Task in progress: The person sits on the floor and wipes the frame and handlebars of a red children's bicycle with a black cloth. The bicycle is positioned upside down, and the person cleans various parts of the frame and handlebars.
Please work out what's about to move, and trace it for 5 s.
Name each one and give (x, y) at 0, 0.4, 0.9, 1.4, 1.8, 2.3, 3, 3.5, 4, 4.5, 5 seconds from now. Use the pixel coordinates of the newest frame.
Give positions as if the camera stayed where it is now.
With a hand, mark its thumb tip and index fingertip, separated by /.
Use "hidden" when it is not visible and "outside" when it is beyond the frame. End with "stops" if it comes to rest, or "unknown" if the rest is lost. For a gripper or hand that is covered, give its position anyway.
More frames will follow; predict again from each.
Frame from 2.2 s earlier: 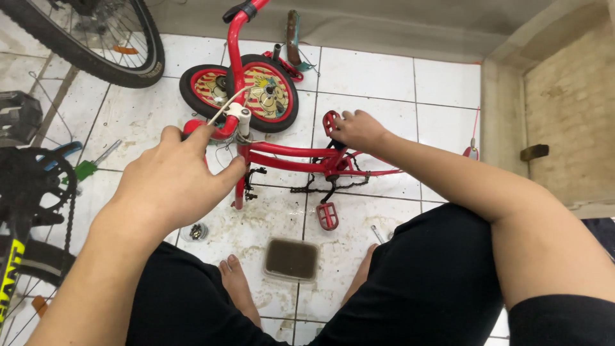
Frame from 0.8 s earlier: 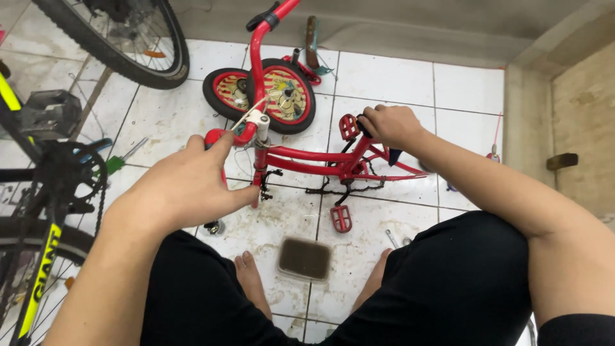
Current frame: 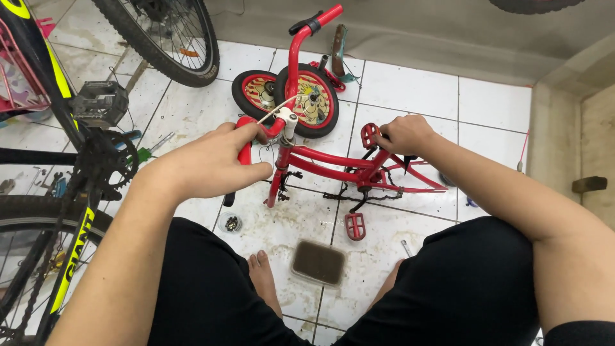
black cloth: (396, 149) (401, 157) (401, 152) (400, 156) (402, 160) (398, 160) (400, 157) (399, 161) (398, 159) (401, 160) (404, 156)
left hand: (274, 175)/(267, 145) (274, 138)/(274, 122) (245, 143)/(251, 124) (243, 145)/(250, 127) (260, 158)/(265, 137) (226, 151)/(243, 130) (236, 146)/(251, 126) (229, 157)/(249, 132) (247, 168)/(253, 149) (248, 164)/(259, 145) (245, 143)/(258, 129)
right hand: (376, 139)/(389, 142) (382, 151)/(390, 147) (384, 145)/(393, 141) (383, 148)/(397, 147) (382, 153)/(395, 151) (382, 152)/(396, 153) (384, 149)/(398, 150) (382, 153)/(393, 153) (376, 154)/(389, 150) (382, 151)/(397, 152) (385, 147)/(401, 150)

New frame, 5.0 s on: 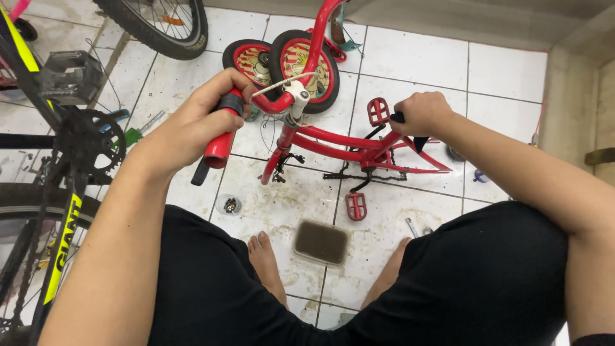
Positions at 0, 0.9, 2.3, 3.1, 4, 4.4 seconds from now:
red children's bicycle frame with handlebars: (306, 132) (297, 112) (292, 107) (292, 95) (305, 75) (308, 71)
black cloth: (411, 132) (395, 62) (344, 12) (327, 19) outside outside
left hand: (235, 122)/(249, 105) (213, 82)/(250, 47) (218, 81)/(248, 39) (232, 106)/(251, 56) (234, 105)/(251, 49) (236, 99)/(250, 45)
right hand: (391, 122)/(407, 125) (381, 65)/(394, 47) (348, 21)/outside (332, 31)/(315, 16) outside outside

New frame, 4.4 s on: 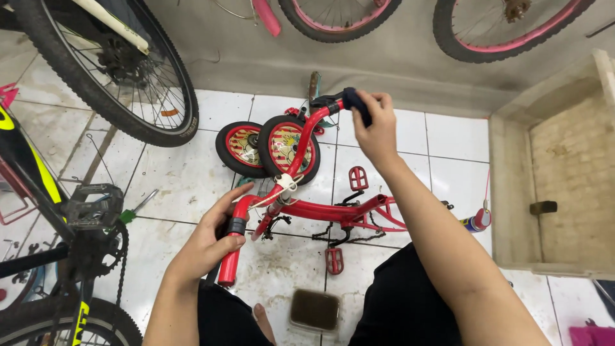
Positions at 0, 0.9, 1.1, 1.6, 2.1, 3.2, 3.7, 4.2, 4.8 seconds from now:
red children's bicycle frame with handlebars: (300, 209) (289, 210) (279, 211) (275, 213) (273, 206) (275, 218) (275, 212) stops
black cloth: (357, 104) (342, 133) (308, 206) (280, 186) (284, 190) (278, 196) (280, 182) (281, 184) (276, 181)
left hand: (246, 242)/(252, 187) (248, 220)/(256, 190) (260, 212)/(259, 185) (266, 212)/(256, 180) (262, 205)/(254, 174) (268, 221)/(261, 175) (312, 262)/(270, 205) (252, 224)/(235, 185) (253, 223)/(242, 194)
right hand: (356, 109)/(357, 91) (339, 133)/(335, 123) (298, 194)/(292, 188) (280, 193)/(276, 181) (277, 191)/(272, 180) (263, 205)/(255, 179) (273, 192)/(266, 180) (273, 193)/(272, 169) (276, 190)/(267, 175)

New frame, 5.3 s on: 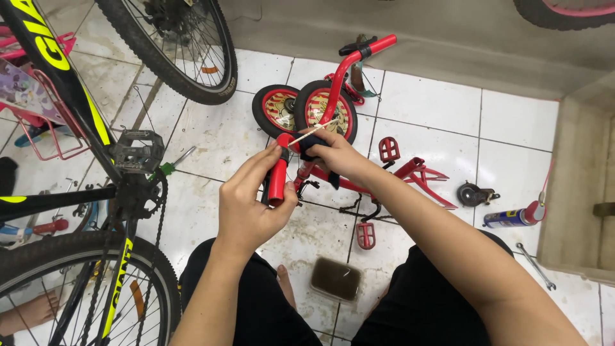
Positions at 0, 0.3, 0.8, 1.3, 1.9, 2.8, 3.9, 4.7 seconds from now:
red children's bicycle frame with handlebars: (312, 171) (314, 172) (306, 175) (292, 175) (313, 172) (318, 171) (307, 184) (355, 167)
black cloth: (313, 147) (316, 148) (317, 156) (315, 156) (325, 132) (326, 136) (312, 158) (421, 173)
left hand: (289, 183)/(282, 151) (293, 183)/(285, 150) (294, 183)/(284, 152) (297, 190)/(286, 155) (299, 191)/(287, 159) (300, 192)/(291, 159) (314, 220)/(308, 171) (362, 158)/(354, 168)
right hand: (310, 151)/(296, 133) (313, 154)/(305, 135) (311, 161)/(310, 141) (309, 168)/(303, 161) (323, 137)/(323, 127) (327, 139)/(323, 130) (314, 161)/(298, 141) (413, 178)/(408, 175)

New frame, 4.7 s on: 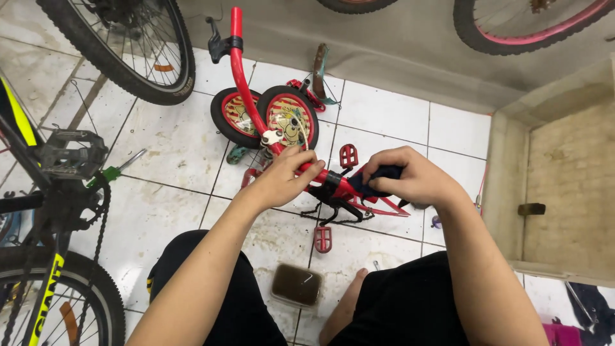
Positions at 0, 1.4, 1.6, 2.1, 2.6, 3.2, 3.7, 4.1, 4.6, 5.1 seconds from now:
red children's bicycle frame with handlebars: (315, 173) (319, 180) (321, 182) (321, 182) (321, 181) (317, 182) (319, 181) (320, 181) (321, 177) (279, 153)
black cloth: (377, 180) (357, 186) (377, 190) (382, 205) (367, 204) (348, 179) (351, 165) (345, 166) (338, 186) (325, 183)
right hand: (369, 184)/(365, 182) (348, 203)/(348, 191) (365, 205)/(365, 195) (345, 172)/(341, 193) (342, 173)/(343, 199) (347, 189)/(337, 172) (351, 175)/(345, 167) (343, 174)/(337, 167) (321, 204)/(320, 207) (332, 187)/(333, 194)

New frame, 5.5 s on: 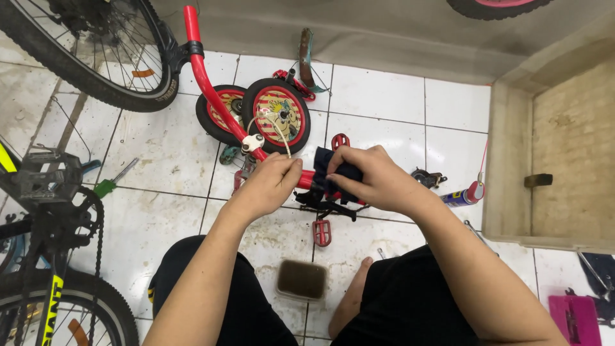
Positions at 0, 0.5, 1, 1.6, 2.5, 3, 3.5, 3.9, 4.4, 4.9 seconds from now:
black cloth: (335, 171) (363, 196) (329, 194) (330, 192) (325, 184) (338, 190) (351, 203) (400, 183) (334, 186) (352, 191)
left hand: (301, 164)/(294, 185) (299, 162)/(288, 189) (302, 156)/(292, 185) (300, 155)/(292, 186) (297, 147)/(292, 184) (296, 148)/(287, 186) (296, 149)/(287, 188) (291, 150)/(282, 186) (298, 150)/(286, 185) (297, 152)/(286, 187)
right hand: (333, 178)/(332, 174) (352, 196)/(348, 193) (330, 186)/(330, 184) (322, 197)/(336, 197) (319, 190)/(332, 177) (323, 195)/(335, 195) (333, 196)/(352, 209) (369, 165)/(381, 190) (340, 188)/(324, 191) (348, 209)/(349, 186)

